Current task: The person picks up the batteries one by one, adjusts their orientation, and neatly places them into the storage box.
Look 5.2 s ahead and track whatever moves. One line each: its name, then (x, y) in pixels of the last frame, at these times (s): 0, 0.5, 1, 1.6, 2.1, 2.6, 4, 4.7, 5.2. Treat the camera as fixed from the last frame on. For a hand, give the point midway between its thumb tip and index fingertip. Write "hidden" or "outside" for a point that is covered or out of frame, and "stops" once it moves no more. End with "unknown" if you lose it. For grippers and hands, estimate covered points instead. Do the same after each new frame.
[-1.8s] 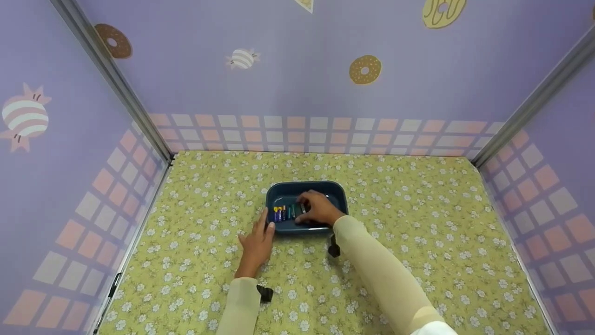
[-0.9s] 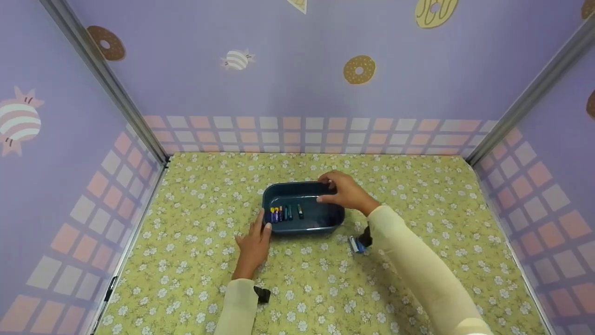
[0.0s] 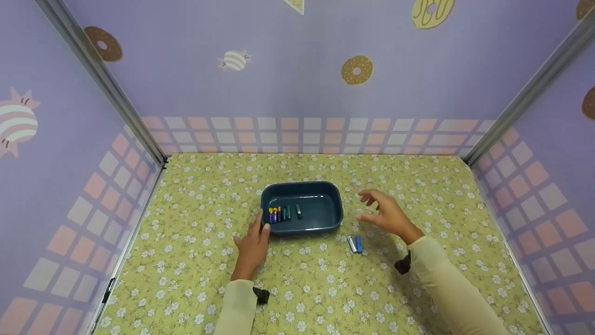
blue battery: (359, 244) (359, 244) (359, 244) (359, 243) (359, 243) (359, 243) (350, 228) (330, 206) (315, 201)
right hand: (352, 202) (355, 219) (355, 232) (353, 239) (353, 242) (353, 242) (345, 225) (324, 205) (309, 200)

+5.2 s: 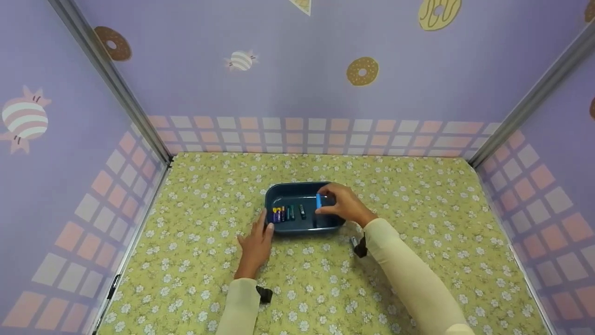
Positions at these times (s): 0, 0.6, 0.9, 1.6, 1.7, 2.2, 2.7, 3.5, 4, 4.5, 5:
blue battery: (319, 201) (310, 202) (308, 204) (304, 209) stops
right hand: (313, 200) (305, 201) (304, 202) (299, 209) (298, 209) (297, 210) (297, 210) (307, 195) (330, 190) (356, 195) (361, 215)

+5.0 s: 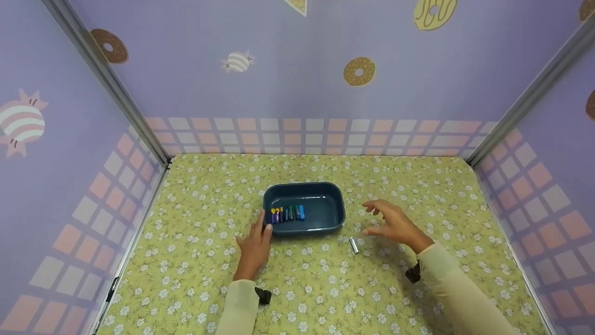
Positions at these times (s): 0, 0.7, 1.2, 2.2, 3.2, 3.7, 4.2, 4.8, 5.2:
silver battery: (354, 246) (354, 246) (354, 245) (355, 243) (337, 212) (323, 202) (312, 202) (307, 204) (305, 207)
right hand: (359, 215) (350, 235) (348, 240) (348, 241) (331, 210) (316, 200) (308, 200) (302, 202) (301, 205)

